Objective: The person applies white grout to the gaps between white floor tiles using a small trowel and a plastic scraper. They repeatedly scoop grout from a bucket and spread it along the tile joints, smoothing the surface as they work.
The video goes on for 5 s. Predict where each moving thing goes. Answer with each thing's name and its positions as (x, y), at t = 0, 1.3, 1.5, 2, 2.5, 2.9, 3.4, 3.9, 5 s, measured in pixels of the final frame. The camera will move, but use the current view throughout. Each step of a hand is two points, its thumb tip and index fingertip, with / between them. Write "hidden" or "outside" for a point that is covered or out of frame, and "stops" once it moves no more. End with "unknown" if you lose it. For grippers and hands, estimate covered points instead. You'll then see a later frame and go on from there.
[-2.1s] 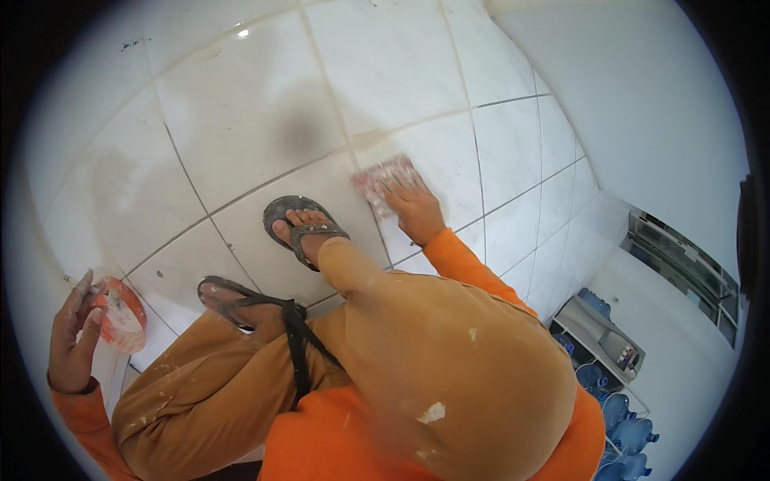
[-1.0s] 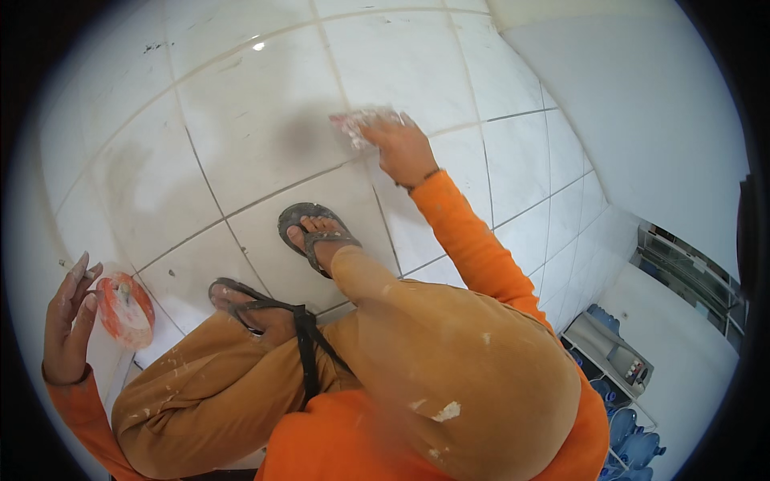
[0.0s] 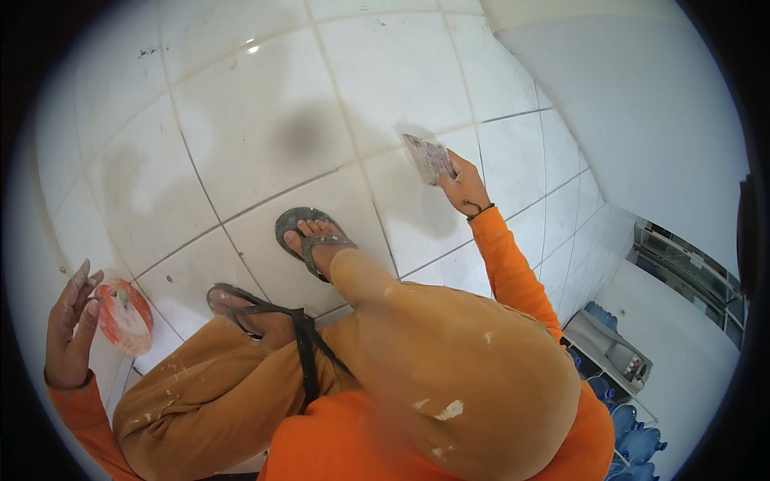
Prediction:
red plastic scraper: (427, 158) (340, 177) (372, 221) (351, 108) (325, 102) (410, 242) (373, 146) (334, 89) (389, 203)
right hand: (443, 174)/(432, 149) (346, 211)/(328, 183) (397, 241)/(370, 233) (389, 124)/(361, 107) (368, 115)/(331, 98) (438, 261)/(408, 257) (406, 162)/(372, 163) (378, 110)/(345, 94) (412, 223)/(390, 208)

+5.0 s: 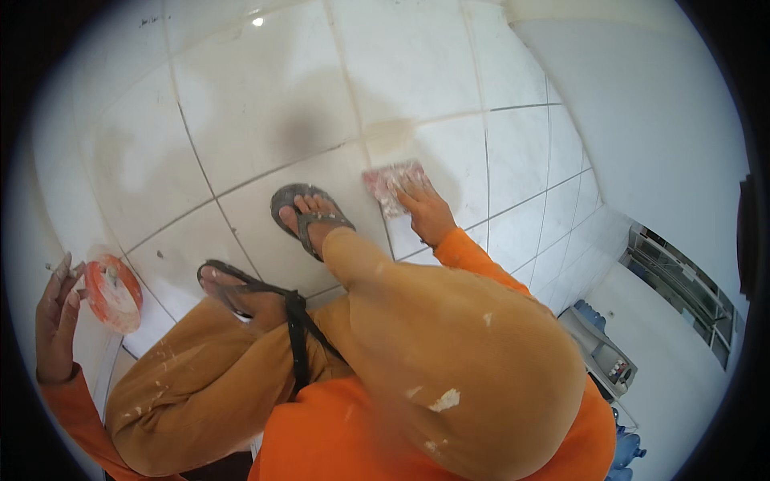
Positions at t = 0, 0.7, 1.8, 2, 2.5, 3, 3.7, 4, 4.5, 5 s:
red plastic scraper: (395, 184) (378, 119) (405, 126) (385, 106) (342, 87) (369, 144) (411, 229) (447, 176) (465, 149) (425, 156)
left hand: (68, 293)/(66, 255) (63, 285)/(62, 244) (67, 301)/(62, 258) (67, 308)/(61, 264) (64, 305)/(59, 263) (61, 295)/(58, 254) (69, 297)/(66, 257) (83, 285)/(80, 249) (77, 292)/(73, 263) (75, 296)/(70, 266)
right hand: (417, 207)/(396, 189) (370, 162)/(377, 128) (421, 138)/(405, 123) (406, 116)/(388, 99) (377, 102)/(350, 81) (401, 155)/(369, 152) (438, 243)/(417, 229) (460, 183)/(453, 173) (470, 159)/(468, 145) (429, 184)/(418, 161)

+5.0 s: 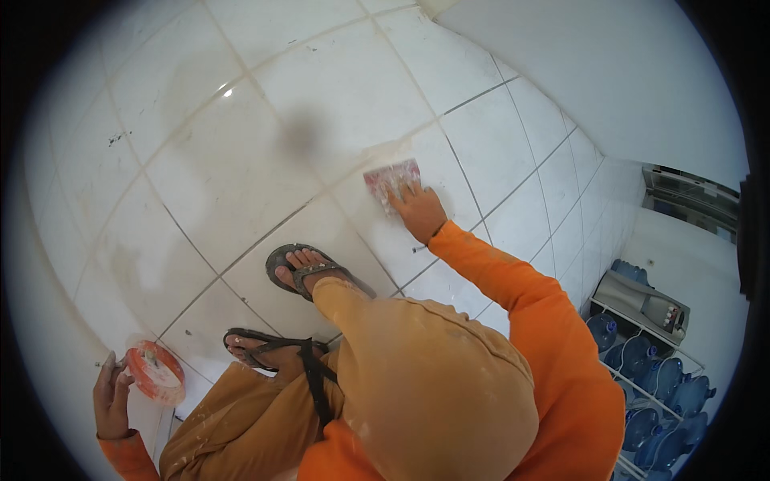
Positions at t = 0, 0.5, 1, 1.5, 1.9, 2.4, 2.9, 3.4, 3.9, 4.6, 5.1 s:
red plastic scraper: (392, 183) (399, 132) (374, 167) (388, 157) (373, 154) (359, 167) (371, 170) (389, 146) (363, 225) (257, 193) (204, 288)
lit cigarette: (102, 366) (103, 367) (98, 364) (98, 364) (95, 357) (96, 355) (97, 358) (97, 365) (97, 365) (238, 439) outside
left hand: (121, 378)/(113, 357) (120, 378)/(112, 356) (115, 376)/(108, 350) (115, 377)/(108, 352) (113, 370)/(107, 345) (114, 370)/(107, 346) (115, 374)/(108, 349) (115, 379)/(109, 356) (114, 380)/(107, 353) outside/(171, 453) outside
right hand: (405, 207)/(387, 190) (407, 158)/(403, 131) (396, 191)/(386, 171) (404, 180)/(394, 159) (380, 186)/(375, 163) (361, 199)/(360, 177) (381, 195)/(366, 177) (400, 170)/(397, 150) (385, 241)/(371, 224) (270, 185)/(266, 175) (210, 279)/(205, 271)

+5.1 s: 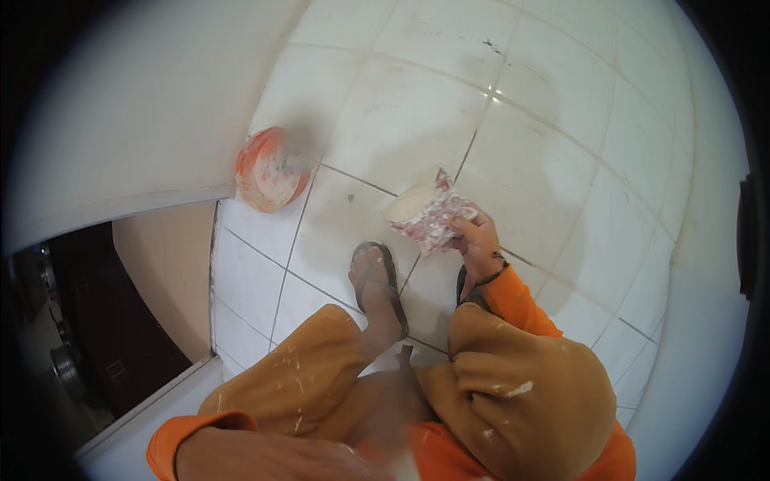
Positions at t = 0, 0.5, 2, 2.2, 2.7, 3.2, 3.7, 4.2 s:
red plastic scraper: (431, 213) (250, 257) (267, 252) (256, 246) (264, 247) (258, 249) (242, 254) (270, 225)
small metal trowel: (292, 161) (292, 161) (275, 224) (284, 203) (274, 189) (288, 214) (315, 156) (317, 180)
lit cigarette: (403, 464) (418, 410) stops
left hand: outside (247, 292)/(250, 264) (265, 252)/(263, 235) (252, 256)/(253, 240) (258, 259)/(258, 241) (233, 261)/(244, 239) (226, 265)/(234, 247) (255, 236)/(264, 220)
right hand: (449, 218)/(445, 205) (264, 273)/(264, 261) (299, 233)/(280, 219) (308, 218)/(289, 202) (303, 207)/(288, 190) (328, 215)/(302, 219) (335, 167)/(330, 149) (337, 176)/(323, 166)

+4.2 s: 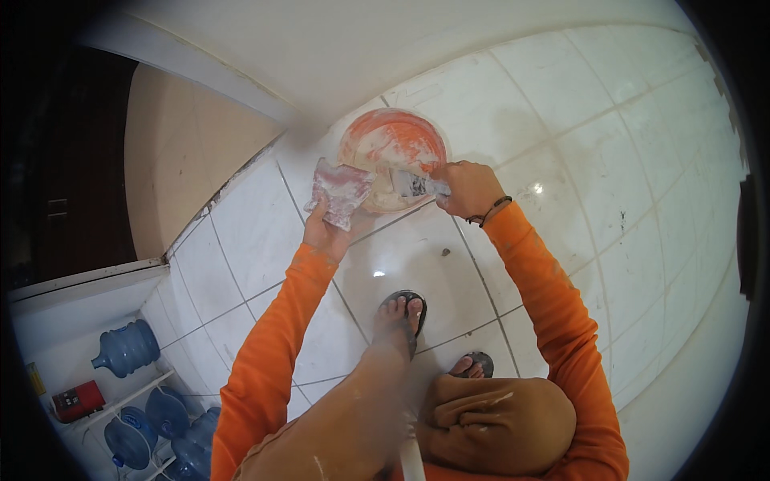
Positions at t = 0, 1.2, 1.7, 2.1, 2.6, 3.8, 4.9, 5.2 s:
red plastic scraper: (340, 191) (319, 201) (342, 215) (332, 202) (454, 250) (544, 314) (558, 303) (581, 263)
small metal trowel: (419, 185) (412, 193) (400, 212) (392, 194) (315, 217) stops
lit cigarette: (410, 451) (410, 451) (410, 451) (410, 451) (410, 451) (410, 451) outside outside
left hand: (320, 192)/(335, 181) (305, 199)/(316, 188) (323, 206)/(337, 194) (314, 208)/(328, 195) (383, 236)/(389, 247) (343, 281)/(370, 265) outside outside
right hand: (443, 197)/(435, 178) (432, 215)/(430, 195) (428, 227)/(423, 214) (409, 228)/(404, 203) (462, 275)/(465, 255) (542, 331)/(544, 309) (562, 326)/(554, 304) (583, 299)/(584, 271)

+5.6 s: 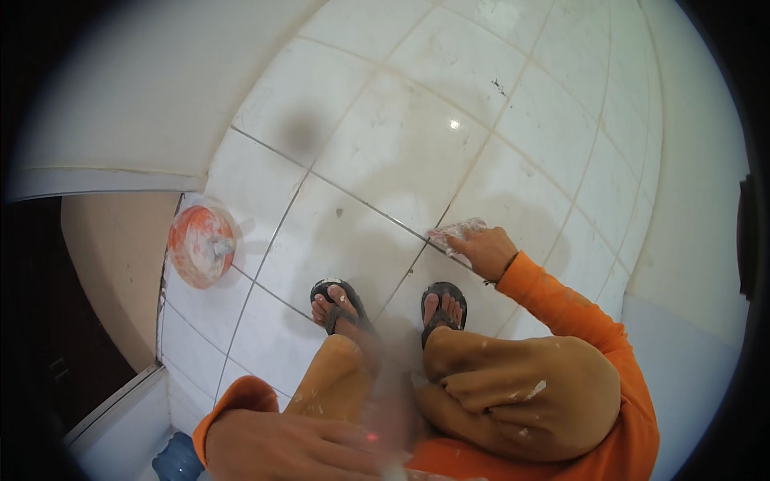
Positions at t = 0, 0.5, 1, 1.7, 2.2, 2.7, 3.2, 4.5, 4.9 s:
red plastic scraper: (454, 237) (455, 227) (440, 240) (462, 160) (443, 202) (482, 180) (427, 254) (457, 179) (483, 145)
lit cigarette: (387, 459) (190, 316) (223, 282) (202, 384) (194, 356) (232, 377) (260, 374) (239, 344) (239, 333)
left hand: outside (209, 395)/(191, 269) (220, 357)/(224, 252) (214, 413)/(202, 371) (206, 386)/(199, 348) (235, 393)/(234, 364) (261, 391)/(262, 363) (248, 364)/(245, 334) (250, 357)/(247, 328)
right hand: (470, 247)/(443, 227) (470, 260)/(454, 240) (443, 278)/(431, 256) (477, 184)/(459, 153) (460, 226)/(435, 203) (507, 201)/(484, 183) (455, 265)/(428, 244) (483, 199)/(465, 180) (503, 169)/(484, 148)

